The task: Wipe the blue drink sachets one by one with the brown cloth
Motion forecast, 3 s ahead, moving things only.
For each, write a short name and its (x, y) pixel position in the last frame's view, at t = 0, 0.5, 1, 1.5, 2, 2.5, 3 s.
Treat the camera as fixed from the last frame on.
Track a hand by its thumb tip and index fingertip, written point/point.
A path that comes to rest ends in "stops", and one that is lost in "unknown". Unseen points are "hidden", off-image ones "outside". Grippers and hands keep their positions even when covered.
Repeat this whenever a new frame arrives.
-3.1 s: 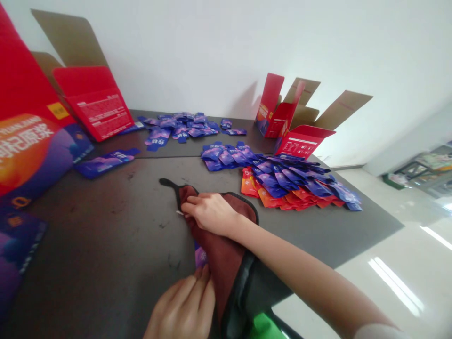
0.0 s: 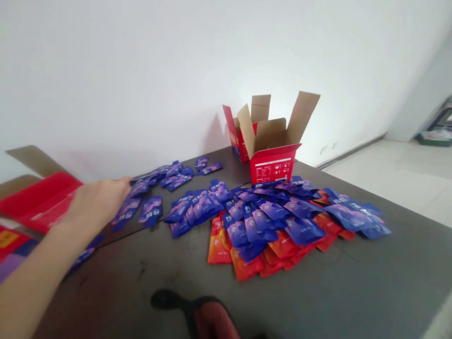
brown cloth with black trim: hidden hidden outside hidden outside (181, 310) outside
left hand: (131, 187)/(126, 184) outside outside outside outside outside outside

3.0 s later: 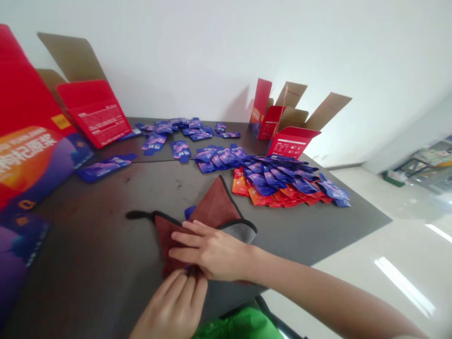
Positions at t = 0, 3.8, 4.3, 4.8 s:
brown cloth with black trim: (206, 231) hidden hidden (277, 239)
blue drink sachet: (181, 150) (181, 150) (181, 140) hidden
left hand: (192, 292)/(203, 275) (185, 145)/(185, 141) (179, 133)/(173, 131) unknown

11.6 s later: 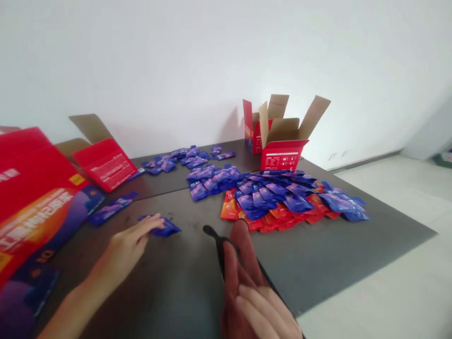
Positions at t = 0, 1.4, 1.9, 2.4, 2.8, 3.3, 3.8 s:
brown cloth with black trim: hidden (192, 251) (196, 275) (185, 290) (194, 265) (193, 302) (193, 245)
blue drink sachet: (161, 226) (168, 280) (169, 274) (175, 277) (165, 280) (169, 268) (173, 280)
left hand: (150, 230)/(160, 222) (137, 330)/(168, 298) (146, 336)/(170, 303) (150, 329)/(175, 297) (148, 334)/(172, 302) (150, 330)/(172, 305) (148, 329)/(174, 300)

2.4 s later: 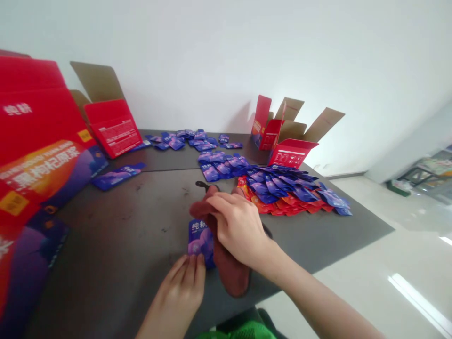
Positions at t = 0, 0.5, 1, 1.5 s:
brown cloth with black trim: (227, 247) (216, 235) (229, 259) (212, 219)
blue drink sachet: (201, 242) (192, 244) (195, 234) (200, 244)
right hand: (213, 210)/(204, 213) (191, 223)/(187, 223) (204, 242)/(196, 239) (191, 212)/(185, 210)

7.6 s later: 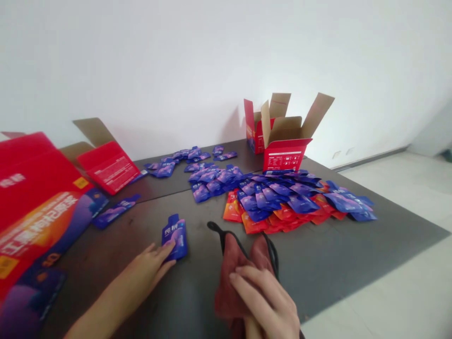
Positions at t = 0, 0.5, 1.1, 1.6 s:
brown cloth with black trim: hidden (217, 295) (217, 312) (203, 289)
blue drink sachet: (174, 238) (196, 249) (193, 258) (187, 280)
left hand: (172, 265)/(179, 249) (170, 334)/(199, 300) (162, 334)/(191, 303) (170, 321)/(192, 296)

